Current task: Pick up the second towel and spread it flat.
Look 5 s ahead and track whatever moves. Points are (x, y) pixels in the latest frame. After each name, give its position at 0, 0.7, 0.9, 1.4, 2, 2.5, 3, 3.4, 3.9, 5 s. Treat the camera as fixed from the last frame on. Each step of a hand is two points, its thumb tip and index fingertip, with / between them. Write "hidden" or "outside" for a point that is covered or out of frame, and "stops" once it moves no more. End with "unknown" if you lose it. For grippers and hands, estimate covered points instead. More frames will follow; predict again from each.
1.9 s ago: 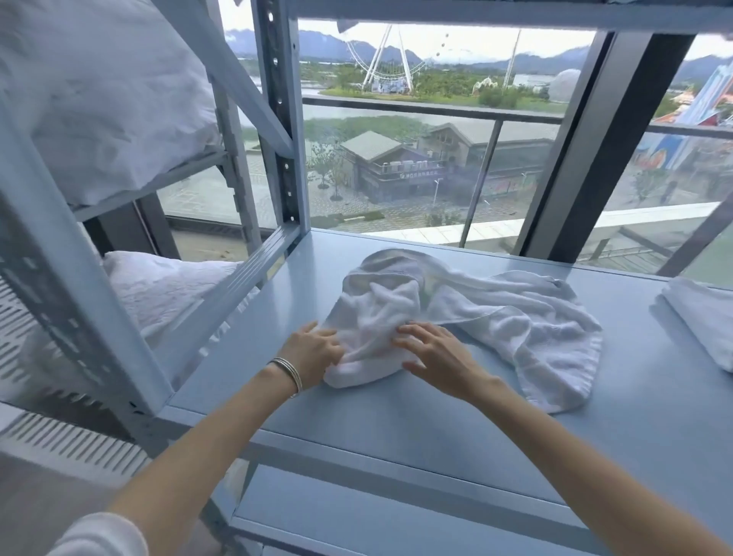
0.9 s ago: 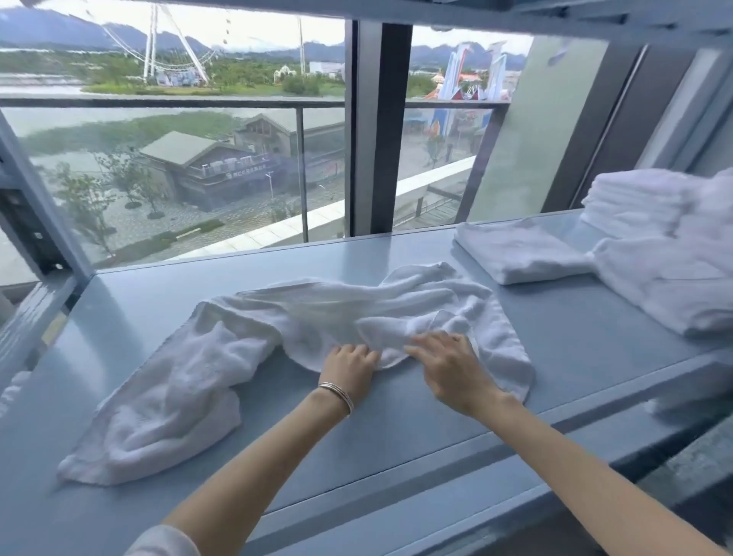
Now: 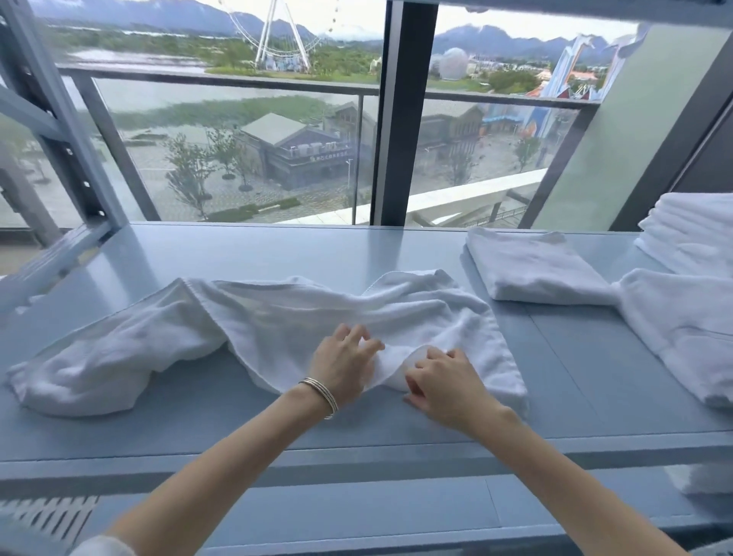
white terry towel: (292, 330) (289, 324) (304, 338) (316, 338) (344, 358) (303, 340) (264, 335) (267, 353) (250, 370) (283, 322)
left hand: (368, 365)/(379, 349) (358, 352)/(360, 360) (350, 402)/(353, 406) (378, 410)/(385, 366) (274, 376)/(286, 340) (136, 369)/(149, 312) (116, 376)/(125, 297) (95, 369)/(110, 345) (79, 415)/(81, 402) (169, 301)/(175, 274)
right hand: (412, 412)/(421, 398) (428, 369)/(419, 344) (432, 427)/(418, 401) (403, 395)/(405, 361) (312, 374)/(298, 342) (193, 333)/(196, 289) (169, 338)/(154, 344) (135, 362)/(147, 348) (126, 385)/(110, 372) (199, 285)/(200, 276)

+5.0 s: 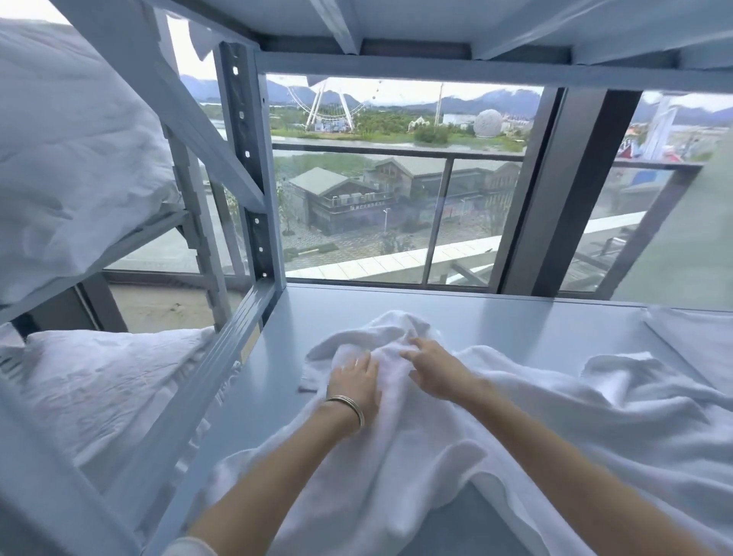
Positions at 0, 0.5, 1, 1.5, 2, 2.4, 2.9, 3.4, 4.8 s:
white terry towel: (515, 418) (510, 437) (510, 439) (506, 436) (506, 437) (502, 435) (498, 437) (502, 450) (496, 452)
left hand: (376, 381)/(373, 350) (345, 386)/(336, 371) (325, 383)/(332, 352) (330, 380)/(336, 361) (301, 371)/(295, 359) (308, 385)/(322, 359) (310, 402)/(310, 378) (282, 446)/(287, 407) (361, 435)/(363, 397)
right hand: (413, 366)/(404, 355) (423, 437)/(413, 399) (388, 404)/(378, 384) (376, 420)/(376, 381) (379, 427)/(379, 399) (333, 429)/(333, 394) (345, 418)/(347, 383) (312, 477)/(304, 448) (412, 451)/(412, 421)

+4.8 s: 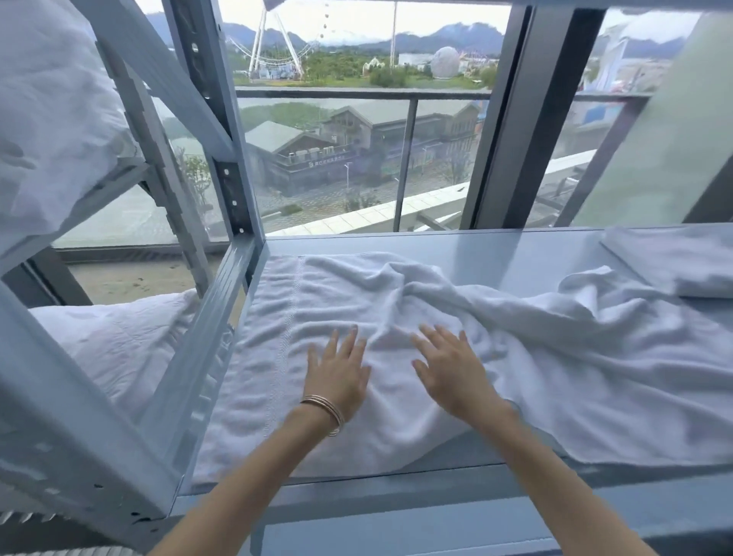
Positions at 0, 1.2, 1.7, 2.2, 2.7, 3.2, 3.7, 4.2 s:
white terry towel: (487, 355) (525, 366) (501, 358) (485, 333) (480, 331) (462, 331) (479, 337) (536, 343)
left hand: (366, 359)/(363, 328) (504, 394)/(488, 356) (562, 375)/(554, 332) (550, 355)/(532, 330) (509, 356)/(506, 314) (537, 376)/(558, 337) (592, 400)/(582, 353) (691, 407)/(643, 384)
right hand: (414, 365)/(410, 342) (600, 336)/(580, 330) (554, 317)/(548, 303) (552, 293)/(537, 274) (633, 344)/(614, 327) (659, 332)/(621, 325) (642, 347)/(612, 338) (690, 369)/(656, 366)

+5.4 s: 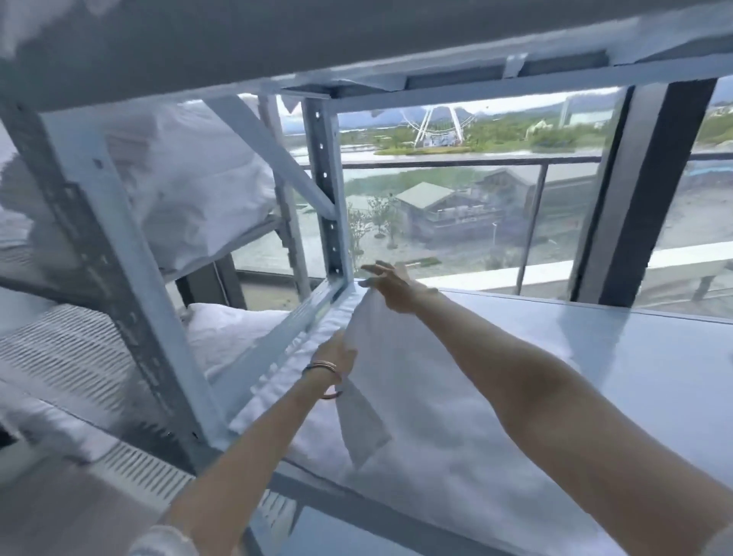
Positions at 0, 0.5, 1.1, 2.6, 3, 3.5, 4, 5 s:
white terry towel: (441, 413) (433, 417) (517, 439) (509, 443) (537, 439) (538, 424) (529, 417) (522, 548)
left hand: (351, 348)/(342, 332) (439, 434)/(412, 393) (507, 420)/(500, 388) (434, 312)/(432, 313) (452, 337)/(455, 333) (445, 320)/(450, 319) (444, 326)/(449, 311) (415, 431)/(434, 417)
right hand: (390, 285)/(361, 280) (456, 389)/(446, 372) (559, 441)/(564, 412) (667, 351)/(664, 357) (657, 383)/(639, 378) (653, 354)/(645, 346) (612, 354)/(590, 335) (629, 473)/(642, 463)

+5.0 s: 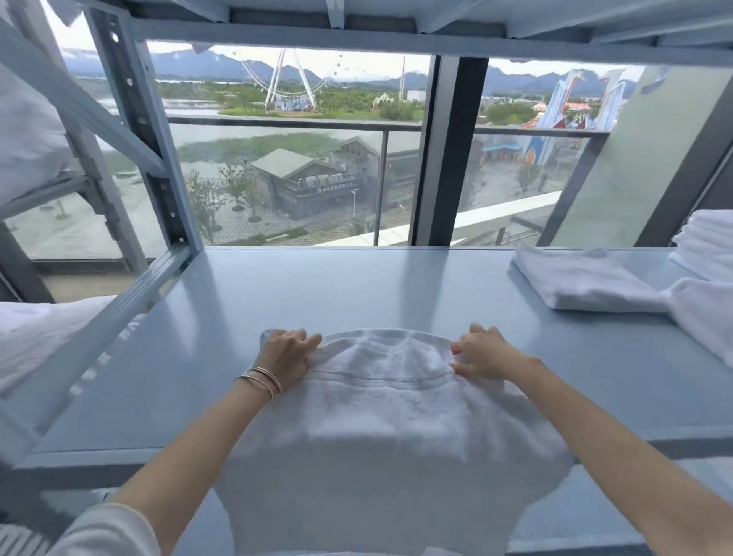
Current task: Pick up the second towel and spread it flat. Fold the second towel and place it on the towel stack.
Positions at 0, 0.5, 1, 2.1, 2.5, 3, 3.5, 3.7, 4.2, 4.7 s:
white terry towel: (384, 441) (369, 551) outside outside outside outside (374, 438) (371, 440) (381, 396) (378, 390)
left hand: (286, 379)/(302, 360) (259, 433)/(268, 423) outside outside outside (220, 400)/(227, 403) (251, 333)/(256, 335) (259, 297)/(263, 306) (348, 361)/(329, 339) (341, 365)/(324, 336)
right hand: (449, 361)/(457, 352) (504, 477)/(527, 463) outside outside outside (522, 405)/(531, 410) (464, 332)/(479, 329) (469, 302)/(469, 297) (397, 356)/(404, 331) (401, 355)/(418, 335)

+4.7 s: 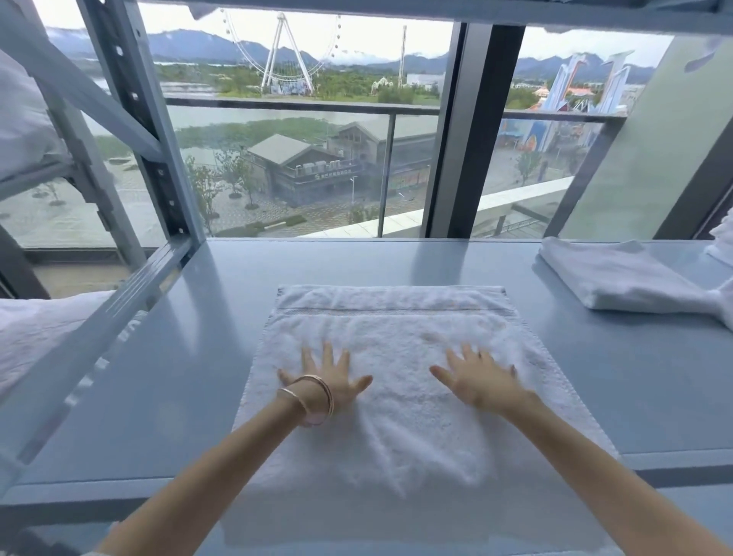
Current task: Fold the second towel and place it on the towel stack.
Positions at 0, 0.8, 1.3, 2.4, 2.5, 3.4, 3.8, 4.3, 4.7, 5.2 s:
white terry towel: (407, 401) (397, 361) (407, 364) (421, 362) (421, 364) (416, 364) (412, 365) (406, 363) (412, 355) (405, 332)
left hand: (366, 374)/(344, 340) (359, 353)/(340, 321) (450, 427)/(420, 383) (434, 403)/(427, 368) (403, 404)/(393, 368) (402, 330)/(395, 307) (349, 304)/(337, 283) (341, 298)/(325, 282) (405, 289)/(404, 275) (371, 273)/(377, 250)
right hand: (433, 363)/(448, 339) (466, 355)/(463, 330) (534, 489)/(540, 449) (430, 397)/(429, 363) (458, 386)/(452, 355) (423, 335)/(420, 314) (483, 311)/(485, 293) (458, 301)/(462, 283) (434, 293)/(430, 280) (452, 284)/(444, 271)

